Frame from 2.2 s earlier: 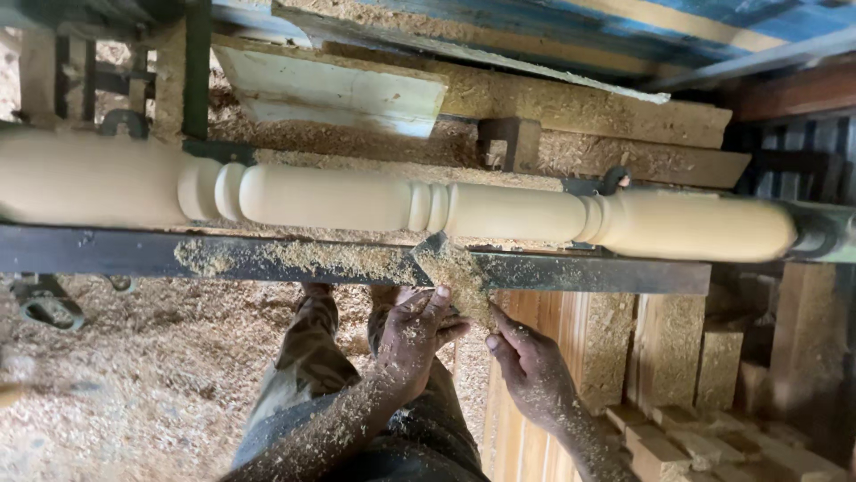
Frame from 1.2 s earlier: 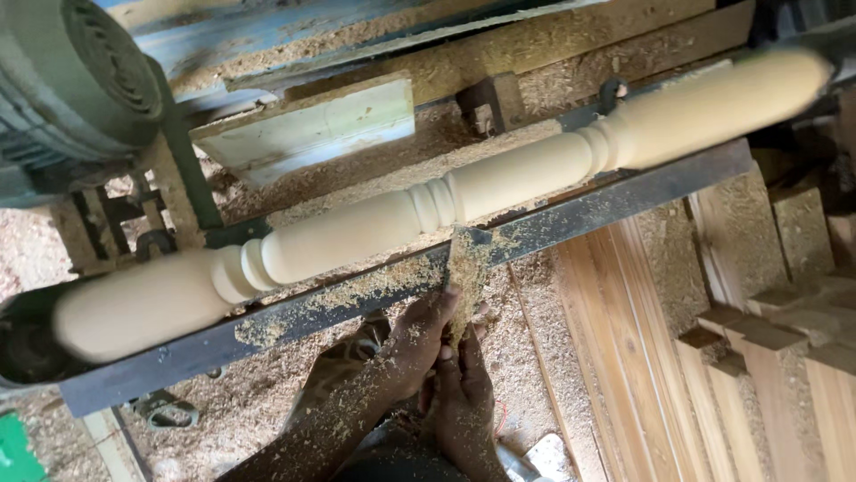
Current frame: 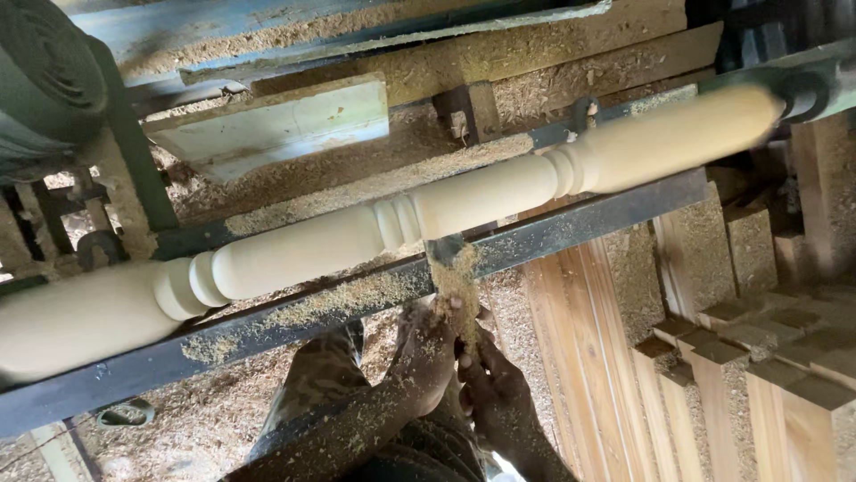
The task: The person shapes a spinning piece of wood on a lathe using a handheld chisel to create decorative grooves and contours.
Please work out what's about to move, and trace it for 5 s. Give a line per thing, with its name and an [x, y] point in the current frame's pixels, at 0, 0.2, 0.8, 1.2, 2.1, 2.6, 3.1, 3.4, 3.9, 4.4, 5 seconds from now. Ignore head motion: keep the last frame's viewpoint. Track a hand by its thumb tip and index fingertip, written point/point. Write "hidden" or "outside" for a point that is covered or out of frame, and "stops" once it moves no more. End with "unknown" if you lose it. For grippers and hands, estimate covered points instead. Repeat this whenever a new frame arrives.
wide flat metal chisel: [459, 295] [460, 295] [444, 305] [440, 306] [437, 305] [447, 302] [446, 302] [443, 307] [434, 306] stops
left hand: [459, 312]/[472, 326] [458, 310]/[473, 318] [437, 347]/[420, 318] [425, 354]/[407, 322] [422, 343]/[408, 333] [442, 348]/[426, 327] [451, 359]/[439, 329] [441, 366]/[437, 332] [421, 368]/[422, 336] [405, 359]/[419, 322] [426, 360]/[422, 331]
right hand: [463, 351]/[465, 327] [460, 357]/[465, 331] [434, 377]/[428, 357] [421, 380]/[417, 365] [423, 379]/[422, 352] [446, 375]/[438, 354] [454, 376]/[447, 378] [437, 386]/[432, 366] [418, 389]/[407, 382] [411, 387]/[402, 374] [430, 385]/[417, 377]

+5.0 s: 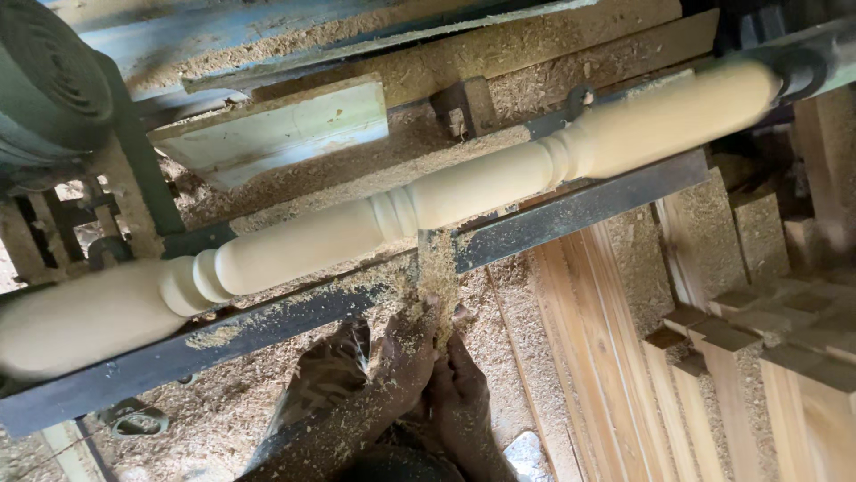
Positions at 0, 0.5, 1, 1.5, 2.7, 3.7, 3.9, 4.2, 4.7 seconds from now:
wide flat metal chisel: [437, 284] [447, 285] [582, 334] [644, 222] [682, 186] [666, 188] [661, 187] stops
left hand: [434, 344]/[429, 315] [451, 327]/[441, 321] [471, 288]/[489, 289] [644, 242]/[636, 206] [689, 229]/[675, 180] [686, 211]/[686, 166] [661, 221]/[657, 181] [658, 211]/[639, 186] [671, 213]/[657, 175]
right hand: [437, 351]/[424, 346] [457, 352]/[442, 349] [604, 397]/[597, 358] [633, 290]/[631, 266] [691, 242]/[675, 236] [645, 259]/[626, 251] [660, 247]/[649, 232] [667, 245]/[648, 267] [664, 245]/[637, 252]

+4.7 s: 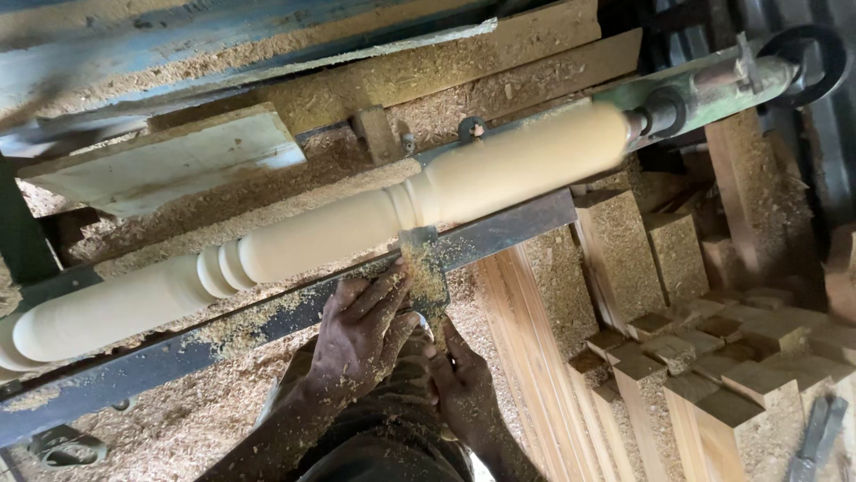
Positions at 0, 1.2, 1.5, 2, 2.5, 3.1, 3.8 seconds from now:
left hand: [416, 322]/[403, 282] [426, 338]/[414, 297] [412, 323]/[399, 281] [425, 333]/[405, 286] [427, 332]/[408, 284] [428, 339]/[412, 294] [431, 351]/[412, 307]
right hand: [428, 346]/[427, 342] [468, 333]/[477, 309] [457, 322]/[464, 292] [470, 294]/[468, 269] [472, 296]/[466, 267] [471, 316]/[467, 285] [474, 343]/[468, 331]

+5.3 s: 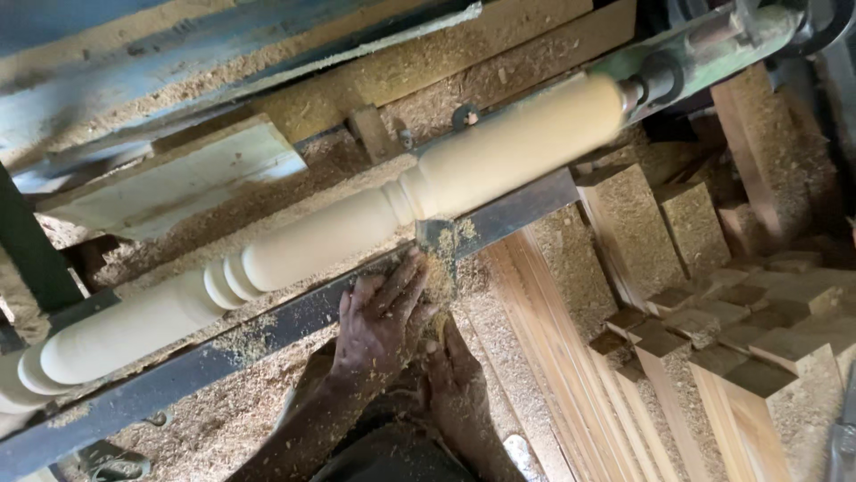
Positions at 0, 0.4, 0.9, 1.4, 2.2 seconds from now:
left hand: [438, 337]/[425, 273] [444, 340]/[426, 268] [445, 342]/[428, 268] [421, 316]/[414, 272] [348, 334]/[380, 270]
right hand: [431, 340]/[446, 323] [435, 336]/[454, 317] [438, 337]/[453, 317] [419, 336]/[427, 335] [406, 335]/[426, 316]

